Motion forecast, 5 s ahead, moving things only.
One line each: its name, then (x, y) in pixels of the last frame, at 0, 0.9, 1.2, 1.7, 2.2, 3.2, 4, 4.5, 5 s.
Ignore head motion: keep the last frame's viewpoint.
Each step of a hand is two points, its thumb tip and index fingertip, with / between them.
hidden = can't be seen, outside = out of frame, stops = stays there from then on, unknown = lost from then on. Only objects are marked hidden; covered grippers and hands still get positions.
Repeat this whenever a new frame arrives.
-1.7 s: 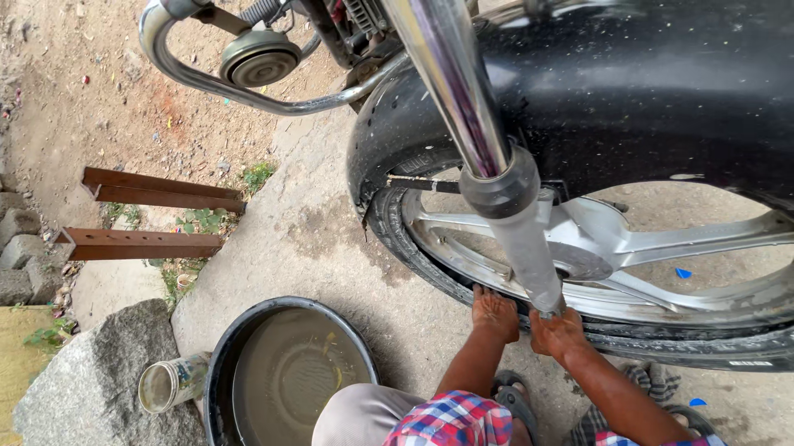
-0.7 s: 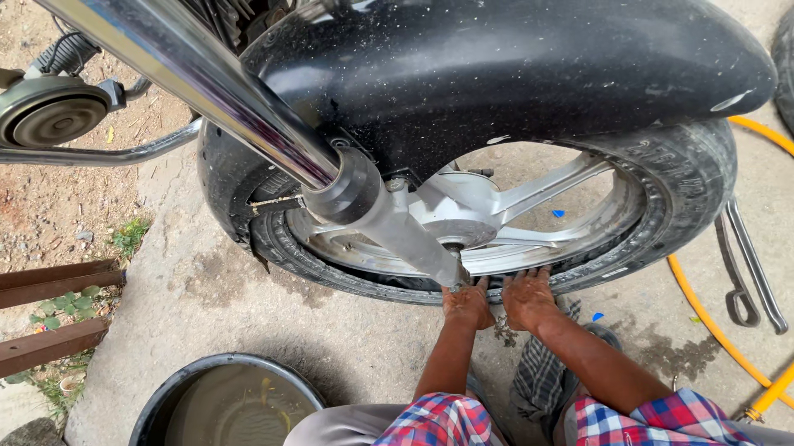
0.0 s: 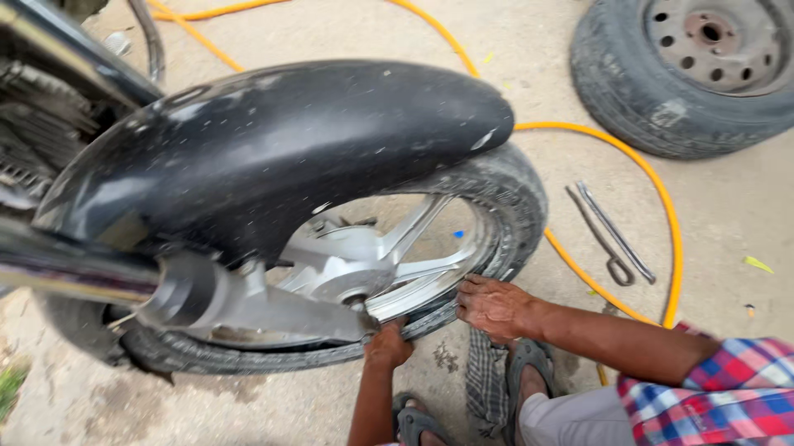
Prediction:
motorcycle front wheel with black tire: (347, 266) (423, 274) (423, 274) (348, 249) (352, 249) (339, 253) (350, 255) (344, 260) (345, 249)
shiny flat steel tire lever: (617, 233) (676, 257) (719, 200) (591, 351) (495, 300) (681, 223) (485, 294) (614, 266) (682, 245)
left hand: (411, 346)/(405, 319) (336, 393)/(318, 389) (355, 424)/(330, 415) (476, 241)/(449, 219) (488, 193)/(466, 199) (536, 192)/(474, 165) (466, 141)/(410, 126) (442, 144)/(389, 133) (531, 166)/(444, 141)
right hand: (490, 329)/(472, 306) (679, 283)/(687, 279) (692, 225)/(700, 209) (536, 282)/(521, 293) (486, 265)/(474, 279) (581, 218)/(588, 228) (476, 269)/(468, 281) (562, 245)/(568, 270) (577, 230)/(587, 237)

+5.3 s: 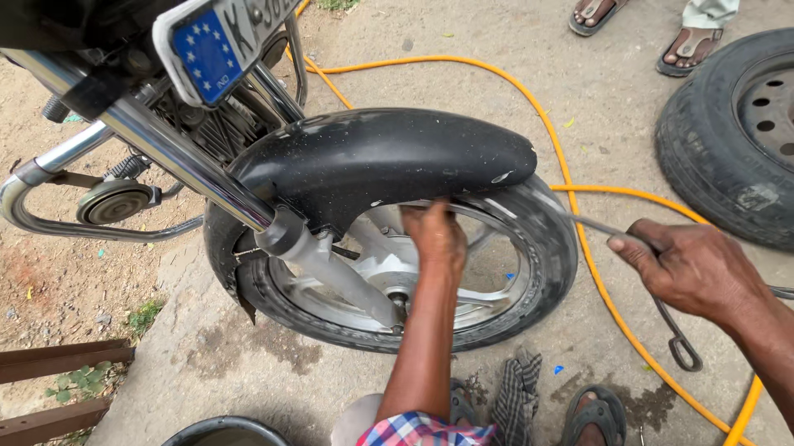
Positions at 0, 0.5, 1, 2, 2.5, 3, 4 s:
motorcycle front wheel with black tire: (399, 260) (410, 260) (411, 263) (417, 270) (410, 265) (414, 264) (403, 261)
shiny flat steel tire lever: (661, 251) (525, 331) (571, 319) (509, 330) (608, 331) (542, 340) (588, 313)
left hand: (448, 194)/(419, 174) (419, 184)/(404, 176) (409, 185)/(400, 179) (567, 296)/(532, 246) (560, 293)/(525, 255) (485, 214)/(459, 192) (554, 264)/(525, 243)
right hand: (616, 251)/(642, 263) (522, 308)/(519, 314) (561, 300)/(558, 327) (503, 318)/(485, 318) (576, 326)/(594, 347) (529, 329)/(542, 333) (575, 301)/(573, 319)

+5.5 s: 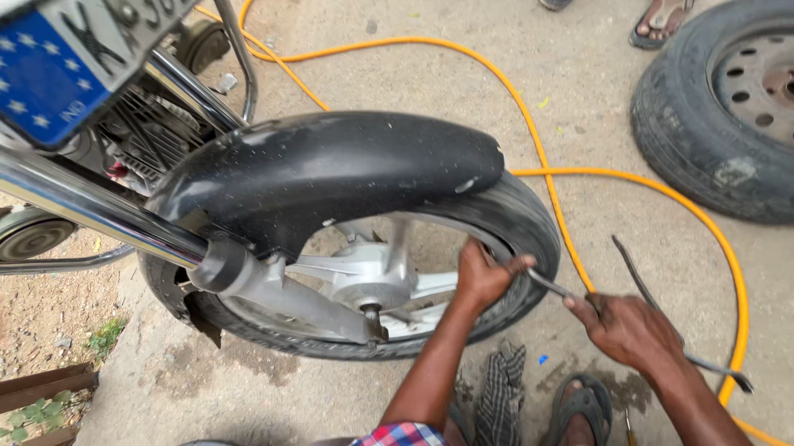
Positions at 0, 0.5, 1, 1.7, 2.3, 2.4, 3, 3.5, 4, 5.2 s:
motorcycle front wheel with black tire: (370, 273) (391, 270) (397, 283) (393, 282) (391, 276) (387, 274) (383, 276) (406, 276) (393, 279) (380, 284)
shiny flat steel tire lever: (623, 325) (521, 356) (506, 321) (567, 324) (516, 330) (522, 344) (613, 306) (594, 336) (502, 340) (564, 341)
left hand: (533, 260)/(502, 230) (432, 206)/(416, 188) (516, 242)/(489, 220) (514, 225)/(467, 206) (553, 278)/(531, 244) (551, 275)/(528, 240) (551, 253)/(517, 228) (426, 209)/(422, 190) (479, 229)/(485, 197) (469, 223)/(458, 188)
right hand: (560, 297)/(585, 321) (509, 340)/(508, 355) (515, 296)/(505, 316) (563, 309)/(557, 324) (520, 311)/(503, 336) (528, 318)/(519, 349) (574, 300)/(599, 315) (562, 328)/(572, 320) (502, 335)/(495, 359) (545, 316)/(560, 368)

